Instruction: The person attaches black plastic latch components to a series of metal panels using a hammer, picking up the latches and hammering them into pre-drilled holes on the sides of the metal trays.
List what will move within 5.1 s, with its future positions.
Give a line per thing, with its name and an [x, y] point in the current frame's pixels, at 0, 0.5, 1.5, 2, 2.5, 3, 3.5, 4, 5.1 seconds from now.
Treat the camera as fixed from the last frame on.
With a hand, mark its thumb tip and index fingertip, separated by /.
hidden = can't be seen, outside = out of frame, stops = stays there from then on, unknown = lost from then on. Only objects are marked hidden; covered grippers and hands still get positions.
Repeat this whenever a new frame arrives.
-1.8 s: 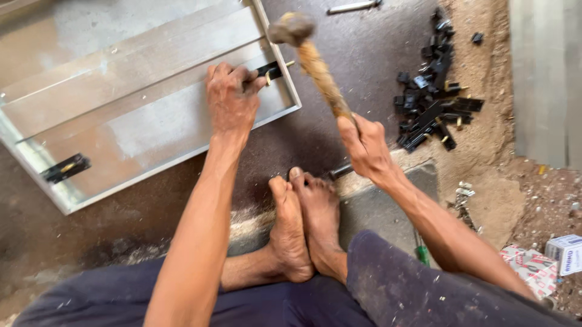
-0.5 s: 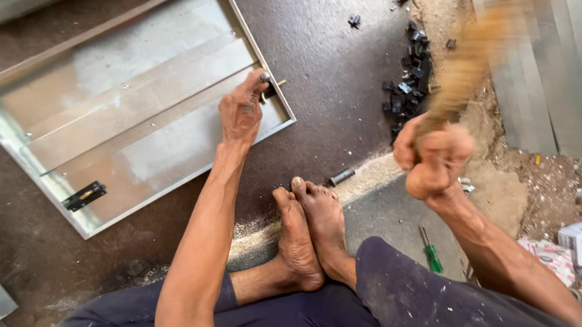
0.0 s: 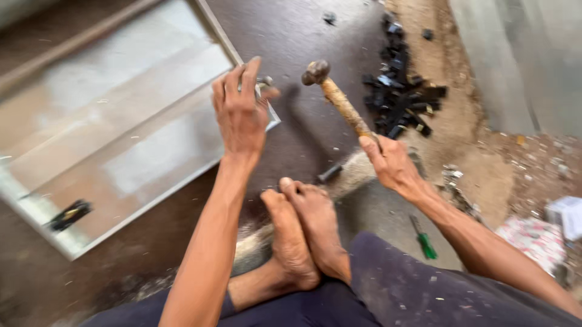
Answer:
ball-peen hammer with wooden handle: [340, 102] [342, 120] [470, 75] [491, 92] [369, 158] [374, 162] [374, 162] [374, 162] [291, 119]
metal tray panel with two latches: [123, 127] [123, 127] [123, 127] [123, 127] [123, 127] [128, 104] [112, 110] [83, 109] [87, 131]
thin steel punch: [264, 84] [367, 87] stops
short thick steel cylinder: [330, 174] [272, 112] [252, 81] [251, 74] [316, 151] stops
left hand: [271, 92]/[255, 71] [281, 129]/[281, 108] [245, 85]/[244, 70] [245, 82]/[241, 68] [250, 111]/[231, 90] [271, 136]/[228, 90] [258, 149]/[219, 106] [206, 78]/[183, 80] [248, 137]/[239, 134]
right hand: [366, 139]/[374, 157] [365, 153]/[380, 171] [416, 137]/[392, 134] [394, 124]/[372, 125] [397, 188]/[409, 182] outside [386, 15]/[378, 26] [242, 86]/[241, 69] [319, 159]/[329, 170]

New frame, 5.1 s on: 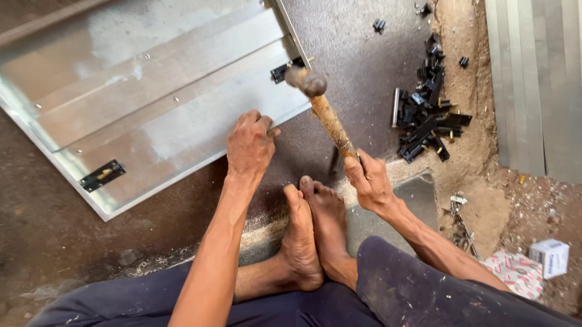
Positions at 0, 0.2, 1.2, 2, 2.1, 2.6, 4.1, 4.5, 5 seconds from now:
ball-peen hammer with wooden handle: [329, 118] [321, 112] [346, 103] [388, 72] [504, 88] [372, 107] [362, 106] stops
metal tray panel with two latches: [150, 86] [153, 73] [153, 73] [153, 73] [153, 73] [155, 70] hidden hidden hidden
left hand: [279, 129]/[271, 124] [280, 128]/[272, 122] [268, 51]/[258, 49] [270, 56]/[258, 45] [268, 54]/[258, 47] [292, 65]/[258, 44] unknown
right hand: [348, 161]/[352, 174] [342, 149]/[347, 164] [361, 154]/[362, 165] [383, 133]/[369, 146] [410, 132]/[386, 132] [383, 141]/[392, 147] outside [13, 128]/[3, 121] [293, 127]/[291, 115]

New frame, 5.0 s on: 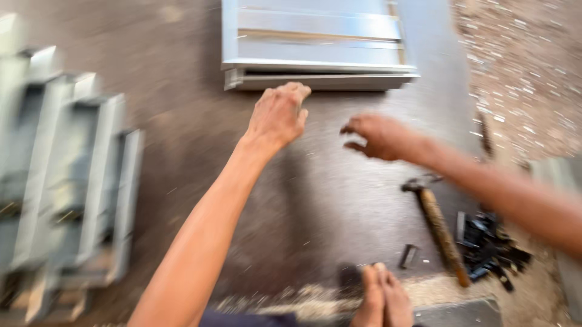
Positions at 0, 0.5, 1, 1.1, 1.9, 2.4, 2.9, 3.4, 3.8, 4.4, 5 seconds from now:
metal tray panel with shiny center strip: [314, 23] [367, 51] [326, 175] [337, 179] stops
black latch with brass pin: hidden hidden hidden [509, 221] [529, 236] [456, 222] [396, 196] [391, 189] [372, 206] [340, 233] [354, 169]
left hand: [302, 112]/[302, 90] [351, 104]/[341, 103] [319, 250]/[313, 240] [333, 244]/[327, 231] [441, 238]/[433, 233] [450, 232]/[437, 216] [388, 215]/[370, 196] [396, 210]/[397, 190] [400, 196]/[398, 186] [336, 237]/[336, 229] [348, 173]/[353, 168]
right hand: [385, 209]/[383, 200] [474, 220]/[477, 214] [502, 220]/[513, 207] [503, 230]/[508, 215] [499, 243]/[499, 233] [467, 232]/[472, 208] [444, 222]/[445, 220] [469, 152]/[473, 145] [475, 153]/[476, 153] [466, 166]/[469, 159] [465, 141]/[464, 141]

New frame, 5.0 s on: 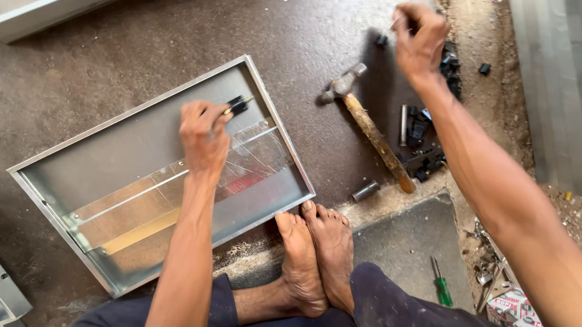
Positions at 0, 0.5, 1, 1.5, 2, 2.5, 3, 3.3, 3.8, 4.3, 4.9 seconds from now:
ball-peen hammer with wooden handle: [368, 129] [368, 129] [368, 129] [368, 129] [368, 129] [338, 106] [309, 106] [373, 90] [471, 106] [370, 98] [314, 95]
thin steel punch: [404, 124] [404, 124] [404, 124] [404, 124] [404, 124] [404, 124] [404, 124] [396, 112] [381, 85] [257, 56] [267, 64]
black latch with brass pin: [235, 107] [242, 93] [244, 88] [245, 86] [251, 80] [248, 87] [251, 87] [240, 82] [261, 79] stops
left hand: [226, 116]/[227, 109] [239, 101]/[237, 92] [244, 100]/[237, 87] [244, 100]/[234, 88] [251, 91]/[243, 82] [257, 97]/[243, 87] [246, 93]/[243, 94] [248, 95]/[243, 82] [357, 84]/[362, 80] [262, 63]/[264, 49] [261, 68]/[265, 55]
right hand: [395, 11]/[395, 11] [276, 75]/[266, 65] [280, 83]/[276, 59] [264, 103]/[276, 97] [326, 134]/[342, 107] [360, 151]/[363, 156] [331, 138]/[338, 149] [384, 141]/[376, 158] [453, 167]/[432, 178] [392, 151]/[385, 171] [355, 141]/[356, 145]

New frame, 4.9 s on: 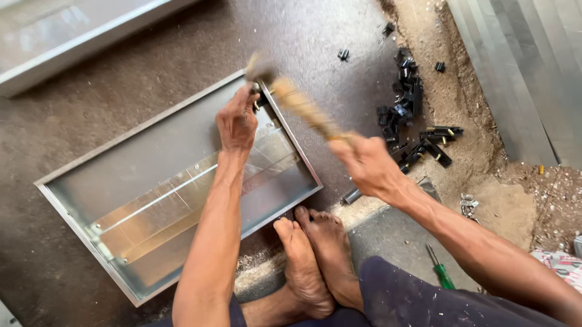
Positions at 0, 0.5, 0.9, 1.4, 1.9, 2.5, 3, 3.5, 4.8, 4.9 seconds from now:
ball-peen hammer with wooden handle: [300, 107] [368, 128] [353, 140] [445, 79] [459, 76] [381, 139] [379, 134] stops
metal tray panel with shiny center strip: [182, 186] [182, 186] [182, 186] [182, 186] [182, 186] [182, 186] [173, 185] [135, 186] [176, 163] [178, 171]
thin steel punch: [254, 88] [312, 135] stops
short thick steel cylinder: [351, 195] [359, 190] [248, 96] [250, 88] [236, 89] [336, 143] stops
black latch with brass pin: [260, 100] [260, 100] [260, 100] [260, 100] [260, 100] [260, 100] [260, 100] [228, 75] [245, 87] [247, 91]
left hand: [247, 93]/[249, 82] [348, 190]/[343, 180] [260, 110]/[259, 94] [251, 95]/[251, 79] [246, 92]/[245, 78] [262, 101]/[252, 94] [259, 232]/[248, 227] [163, 156]/[153, 175] [239, 87]/[211, 65] [242, 86]/[212, 66]
right hand: [341, 145]/[343, 150] [387, 164]/[393, 185] [380, 175]/[386, 195] [403, 136]/[385, 146] [368, 125]/[361, 140] [399, 141]/[402, 141] [366, 32]/[366, 35] [257, 113]/[251, 94] [353, 144]/[357, 123] [347, 147]/[350, 128]

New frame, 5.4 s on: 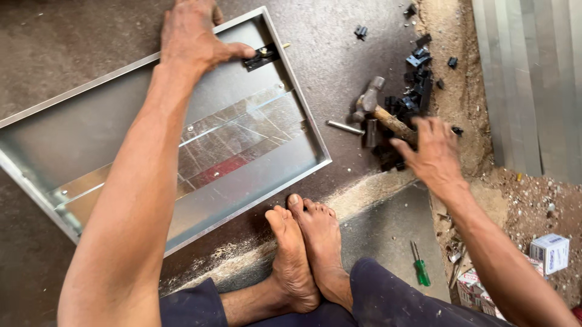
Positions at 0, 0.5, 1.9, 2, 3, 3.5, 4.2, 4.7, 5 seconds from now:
ball-peen hammer with wooden handle: [397, 127] [349, 111] [321, 95] [316, 106] [313, 91] [401, 54] [436, 65] [484, 95] [331, 145]
left hand: [248, 54]/[216, 24] [251, 57]/[220, 25] [249, 50]/[218, 23] [248, 52]/[219, 21] [250, 54]/[219, 5] [250, 53]/outside [246, 56]/[213, 9] [248, 53]/outside [252, 53]/[229, 20]
right hand: [391, 142]/[411, 122] [367, 153]/[367, 159] [344, 149]/[343, 160] [338, 149]/[339, 161] [343, 134]/[343, 158] [384, 129]/[364, 144] [401, 142]/[376, 146] [367, 130]/[355, 142] [347, 175]/[343, 190]

